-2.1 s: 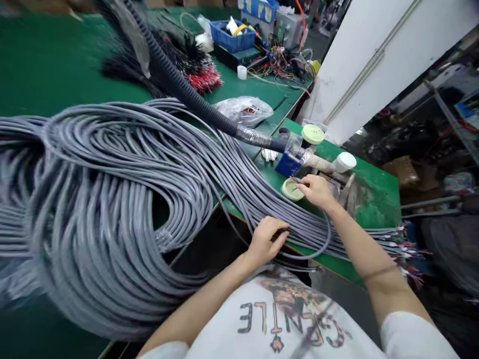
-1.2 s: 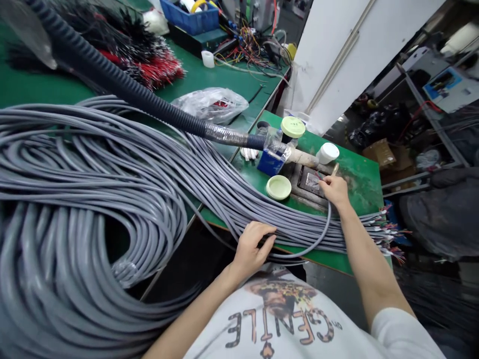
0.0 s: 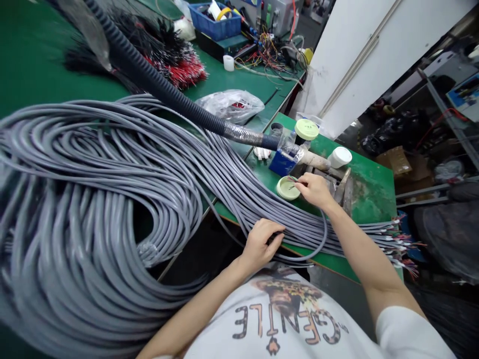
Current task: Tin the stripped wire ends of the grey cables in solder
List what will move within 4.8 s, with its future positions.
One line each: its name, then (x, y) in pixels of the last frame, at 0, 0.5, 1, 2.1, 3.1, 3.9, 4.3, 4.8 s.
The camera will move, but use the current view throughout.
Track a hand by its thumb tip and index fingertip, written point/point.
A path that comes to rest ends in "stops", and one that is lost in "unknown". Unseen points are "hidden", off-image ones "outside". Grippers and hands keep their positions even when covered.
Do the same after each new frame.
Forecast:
grey cable with stripped wire ends: (325, 235) (335, 232) (334, 232) (328, 264) (319, 281) (317, 272) (313, 264) (316, 269)
left hand: (282, 237)/(286, 231) (281, 237)/(286, 231) (282, 236)/(286, 230) (320, 233)/(320, 225) (326, 259)/(324, 266) (320, 251)/(315, 251) (311, 236)/(309, 233) (321, 248)/(316, 248)
right hand: (296, 183)/(297, 188) (324, 180)/(323, 185) (330, 185)/(330, 189) (325, 228)/(323, 210) (327, 235)/(332, 232) (323, 229)/(319, 236) (334, 233)/(329, 229) (317, 228)/(317, 221)

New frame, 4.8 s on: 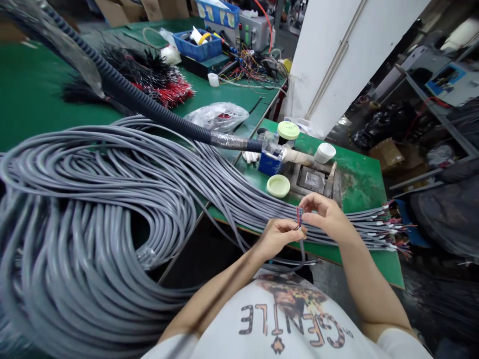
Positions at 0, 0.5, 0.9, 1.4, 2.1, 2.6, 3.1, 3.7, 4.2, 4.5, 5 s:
grey cable with stripped wire ends: (303, 253) (302, 256) (303, 256) (302, 248) (339, 226) (328, 210) (323, 210) (356, 199) (348, 199) (354, 203) (320, 258)
left hand: (306, 234)/(304, 236) (304, 233)/(305, 234) (303, 234)/(306, 234) (290, 217)/(294, 217) (277, 219)/(281, 212) (247, 228)/(251, 222) (248, 227)/(252, 221) (253, 226)/(257, 219) (255, 225)/(258, 218) (255, 226)/(259, 219) (291, 219)/(298, 223)
right hand: (300, 216)/(301, 209) (316, 199)/(322, 203) (298, 215)/(298, 215) (308, 214)/(306, 209) (314, 193)/(308, 185) (294, 171)/(290, 169) (289, 171)/(286, 171) (333, 166)/(329, 165) (329, 169)/(327, 170) (334, 172)/(330, 170) (315, 250)/(307, 244)

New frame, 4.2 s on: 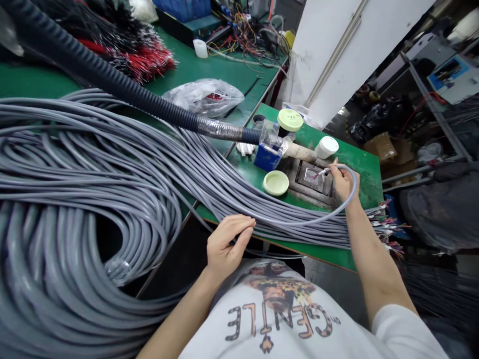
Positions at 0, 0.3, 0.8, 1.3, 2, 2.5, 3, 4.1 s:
grey cable with stripped wire ends: (350, 200) (358, 207) (322, 271) (321, 271) (315, 271) (312, 273) (334, 249) (340, 234)
left hand: (250, 231)/(255, 224) (251, 233)/(256, 225) (292, 227)/(299, 229) (301, 239)/(299, 240) (300, 235)/(299, 234) (303, 234)/(298, 233) (294, 226)/(295, 222) (285, 226)/(289, 220)
right hand: (332, 167)/(329, 167) (339, 172)/(333, 169) (316, 258)/(310, 256) (321, 264)/(309, 253) (309, 254)/(308, 232) (301, 246)/(307, 224) (326, 199)/(329, 208) (322, 185)/(321, 193)

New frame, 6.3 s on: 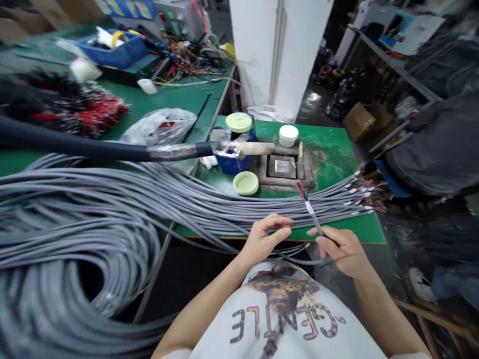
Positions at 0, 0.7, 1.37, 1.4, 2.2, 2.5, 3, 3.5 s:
grey cable with stripped wire ends: (320, 230) (296, 238) (273, 225) (274, 225) (269, 225) (284, 242) (278, 239) (296, 209)
left hand: (289, 230)/(293, 225) (278, 215)/(274, 219) (259, 208)/(258, 205) (258, 207)/(257, 205) (255, 215)/(254, 217) (260, 223)/(259, 222) (253, 215)/(253, 216) (253, 220)/(255, 216)
right hand: (318, 240)/(309, 235) (294, 242)/(285, 242) (267, 228)/(268, 234) (267, 228)/(267, 234) (261, 228)/(265, 236) (263, 217)/(260, 221) (254, 209)/(259, 215) (249, 174)/(255, 178)

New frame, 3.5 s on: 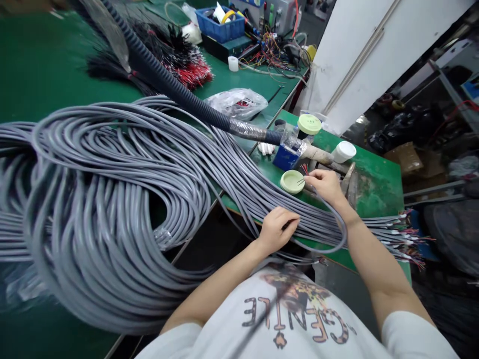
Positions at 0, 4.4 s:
grey cable with stripped wire ends: (343, 229) (355, 232)
left hand: (298, 222)/(301, 219) (241, 288)/(247, 273)
right hand: (306, 177)/(308, 183) (348, 196)/(349, 199)

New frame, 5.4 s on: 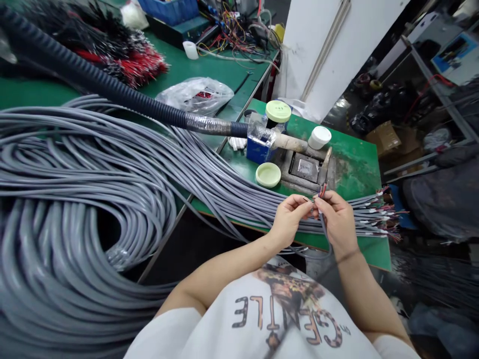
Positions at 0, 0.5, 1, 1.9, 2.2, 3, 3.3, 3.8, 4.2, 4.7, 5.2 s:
grey cable with stripped wire ends: (328, 239) (325, 235) (319, 213) (337, 198) (336, 200) (341, 201) (330, 233) (327, 244) (325, 243) (312, 248) (303, 261)
left hand: (313, 204)/(309, 205) (303, 202)/(302, 197) (288, 218)/(294, 215) (287, 217)/(292, 215) (288, 218)/(292, 216) (287, 217)/(292, 215) (300, 209)/(299, 202) (304, 212)/(300, 207) (297, 206)/(296, 206) (304, 222)/(312, 218) (306, 241)/(311, 244)
right hand: (315, 199)/(315, 201) (306, 187)/(309, 194) (276, 167)/(282, 173) (308, 160)/(309, 162) (311, 164)/(313, 165) (316, 166)/(319, 171) (310, 196)/(312, 203) (304, 208)/(308, 216) (309, 216)/(302, 202) (308, 225)/(307, 205) (300, 216)/(305, 218)

